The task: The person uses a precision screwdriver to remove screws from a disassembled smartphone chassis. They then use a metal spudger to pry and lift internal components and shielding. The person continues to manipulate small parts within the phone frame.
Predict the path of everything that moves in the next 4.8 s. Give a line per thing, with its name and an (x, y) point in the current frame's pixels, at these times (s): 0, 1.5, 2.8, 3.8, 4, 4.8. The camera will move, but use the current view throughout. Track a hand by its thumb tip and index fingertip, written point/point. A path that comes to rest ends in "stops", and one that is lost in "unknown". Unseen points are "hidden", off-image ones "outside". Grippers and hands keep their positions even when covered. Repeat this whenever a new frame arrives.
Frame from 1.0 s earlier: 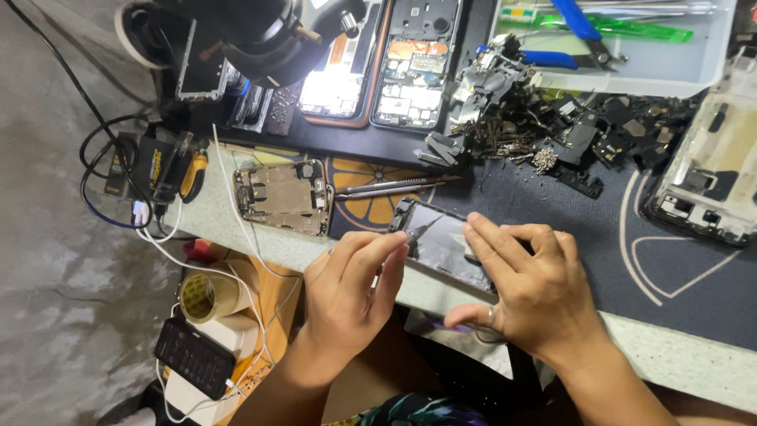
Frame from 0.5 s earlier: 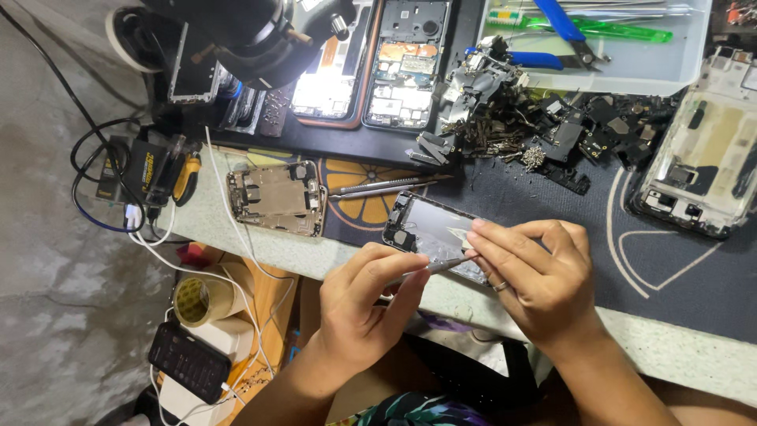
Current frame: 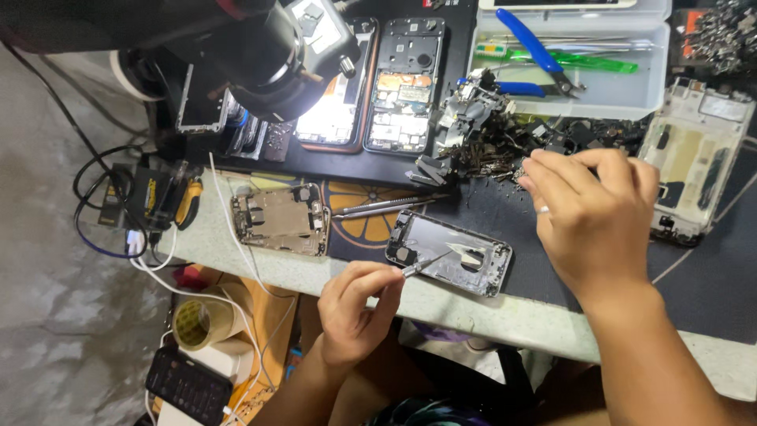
silver precision screwdriver with red cap: (412, 270) (406, 254) stops
left hand: (400, 276)/(393, 269) (404, 260)/(398, 255) (395, 256)/(388, 253) stops
right hand: (530, 183)/(531, 168) (470, 262)/(464, 234) (467, 263)/(468, 235) (469, 265)/(457, 238) (479, 269)/(456, 242) (546, 209)/(549, 200)

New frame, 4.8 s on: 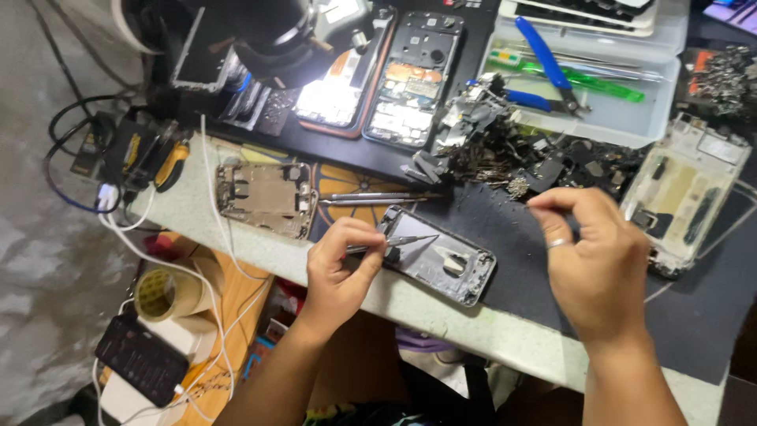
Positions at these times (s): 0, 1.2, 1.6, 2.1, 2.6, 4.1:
silver precision screwdriver with red cap: (390, 243) (393, 245) (374, 243) (350, 238) (366, 243) (408, 243)
black smartphone chassis with silver inner plate: (438, 256) (438, 256) (435, 253) (424, 247) (428, 248) (434, 255)
left hand: (381, 247)/(376, 239) (385, 255)/(379, 244) (369, 249)/(362, 241) (337, 246)/(325, 243) (357, 261)/(355, 251) (401, 257)/(409, 242)
right hand: (534, 209)/(538, 202) (499, 222)/(516, 218) (444, 304)/(448, 259) (455, 283)/(449, 256) (454, 287)/(451, 259) (453, 293)/(454, 266)

